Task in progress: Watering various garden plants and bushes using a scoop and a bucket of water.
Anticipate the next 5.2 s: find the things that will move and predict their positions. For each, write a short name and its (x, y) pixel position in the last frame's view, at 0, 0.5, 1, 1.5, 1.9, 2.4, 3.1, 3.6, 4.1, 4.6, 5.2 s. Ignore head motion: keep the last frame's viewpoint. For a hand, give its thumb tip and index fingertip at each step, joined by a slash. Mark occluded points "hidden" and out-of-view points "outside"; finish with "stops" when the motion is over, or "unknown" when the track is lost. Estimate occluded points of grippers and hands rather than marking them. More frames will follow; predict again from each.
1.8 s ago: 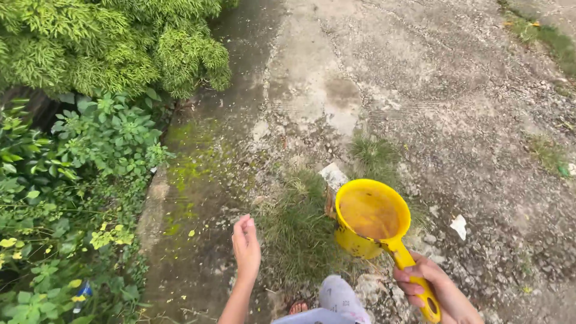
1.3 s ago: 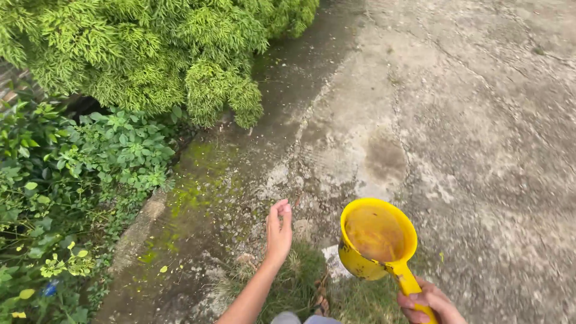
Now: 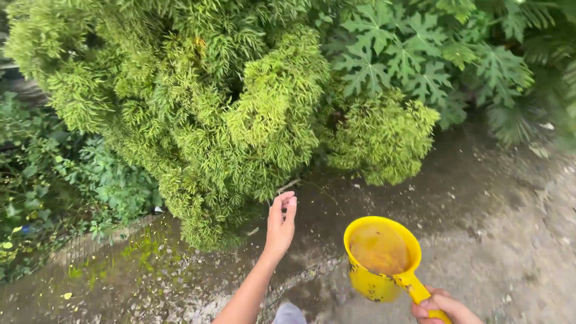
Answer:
yellow plastic water scoop with handle: (383, 261) (314, 4) outside (431, 72) (390, 63) (370, 14) (365, 84) (288, 34) (138, 226) outside outside
left hand: (294, 202)/(292, 195) (258, 106)/(252, 104) (259, 111)/(250, 110) (331, 117)/(319, 117) (318, 147)/(306, 147) (265, 168)/(258, 167) (264, 115)/(260, 113) (164, 158)/(168, 152) (96, 193)/(106, 186) (27, 179)/(36, 172) outside
right hand: (428, 303)/(416, 296) (344, 1)/(342, 9) outside (457, 47)/(449, 55) (410, 45)/(407, 50) outside/(385, 4) (392, 77)/(388, 83) (330, 12)/(318, 18) (151, 168)/(155, 173) outside outside/(10, 206)

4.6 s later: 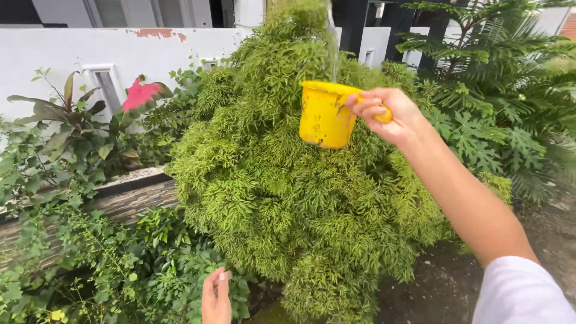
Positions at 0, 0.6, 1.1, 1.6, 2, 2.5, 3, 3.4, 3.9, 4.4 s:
yellow plastic water scoop with handle: (330, 113) (234, 320) (235, 125) (160, 199) (113, 243) outside outside hidden hidden hidden
left hand: (223, 274)/(222, 267) (165, 312)/(172, 306) (153, 270)/(160, 265) (123, 252)/(135, 249) (99, 263)/(116, 260) outside outside unknown
right hand: (365, 96)/(351, 96) (260, 293)/(254, 295) (255, 104)/(256, 105) (184, 185)/(182, 186) (131, 245)/(133, 240) outside outside unknown

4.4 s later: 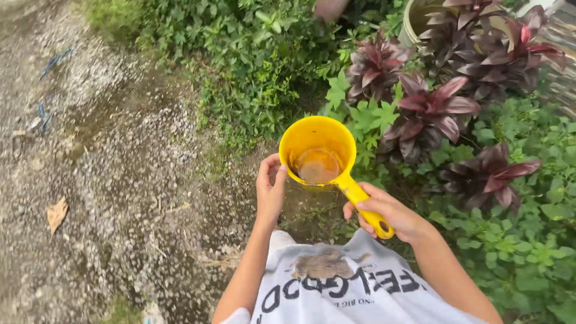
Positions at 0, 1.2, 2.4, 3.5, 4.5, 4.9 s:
yellow plastic water scoop with handle: (320, 156) (411, 12) (444, 39) (332, 131) outside outside
left hand: (285, 172)/(283, 162) (385, 18)/(386, 21) (411, 27)/(404, 31) (395, 89)/(404, 93) outside outside
right hand: (359, 211)/(347, 203) (383, 27)/(385, 30) (424, 45)/(425, 50) (267, 104)/(280, 127) outside outside

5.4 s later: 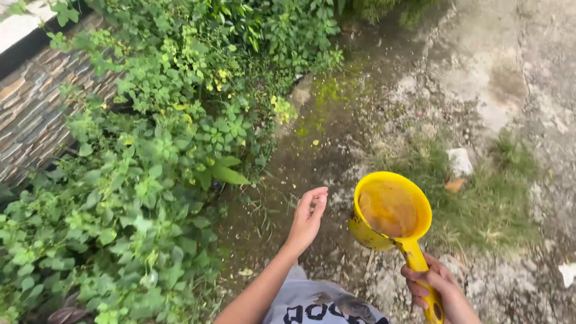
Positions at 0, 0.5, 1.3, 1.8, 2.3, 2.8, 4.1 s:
yellow plastic water scoop with handle: (391, 214) (384, 43) outside outside outside outside outside
left hand: (322, 197)/(324, 188) (321, 59)/(319, 56) outside outside outside outside outside
right hand: (414, 273)/(405, 255) (429, 67)/(409, 67) outside outside outside outside outside

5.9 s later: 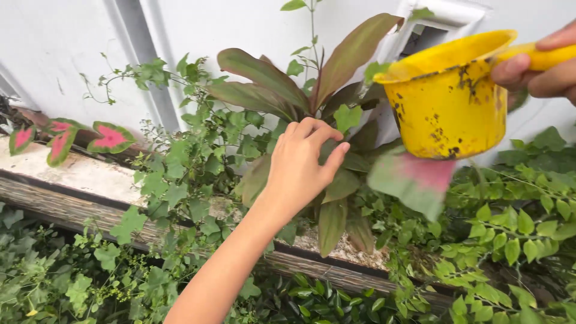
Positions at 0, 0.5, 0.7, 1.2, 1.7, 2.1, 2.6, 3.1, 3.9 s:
yellow plastic water scoop with handle: hidden hidden hidden (274, 114) (261, 161) (147, 113) (151, 95) (240, 187) (313, 196)
left hand: (345, 150)/(338, 141) (256, 157)/(251, 152) (238, 170)/(233, 165) (161, 197)/(158, 195) (137, 201)/(135, 201) (103, 230)/(103, 230) (113, 223)/(113, 222) (161, 202)/(162, 200) (235, 174)/(234, 170)

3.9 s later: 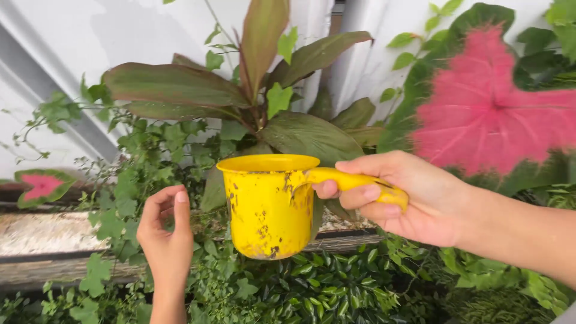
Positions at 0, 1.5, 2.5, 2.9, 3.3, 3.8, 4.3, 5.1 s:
yellow plastic water scoop with handle: (273, 204) outside outside outside outside hidden hidden hidden
left hand: (185, 195)/(183, 191) (407, 153)/(400, 145) (508, 256)/(511, 248) outside outside outside unknown
right hand: (350, 164)/(334, 182) outside outside outside unknown

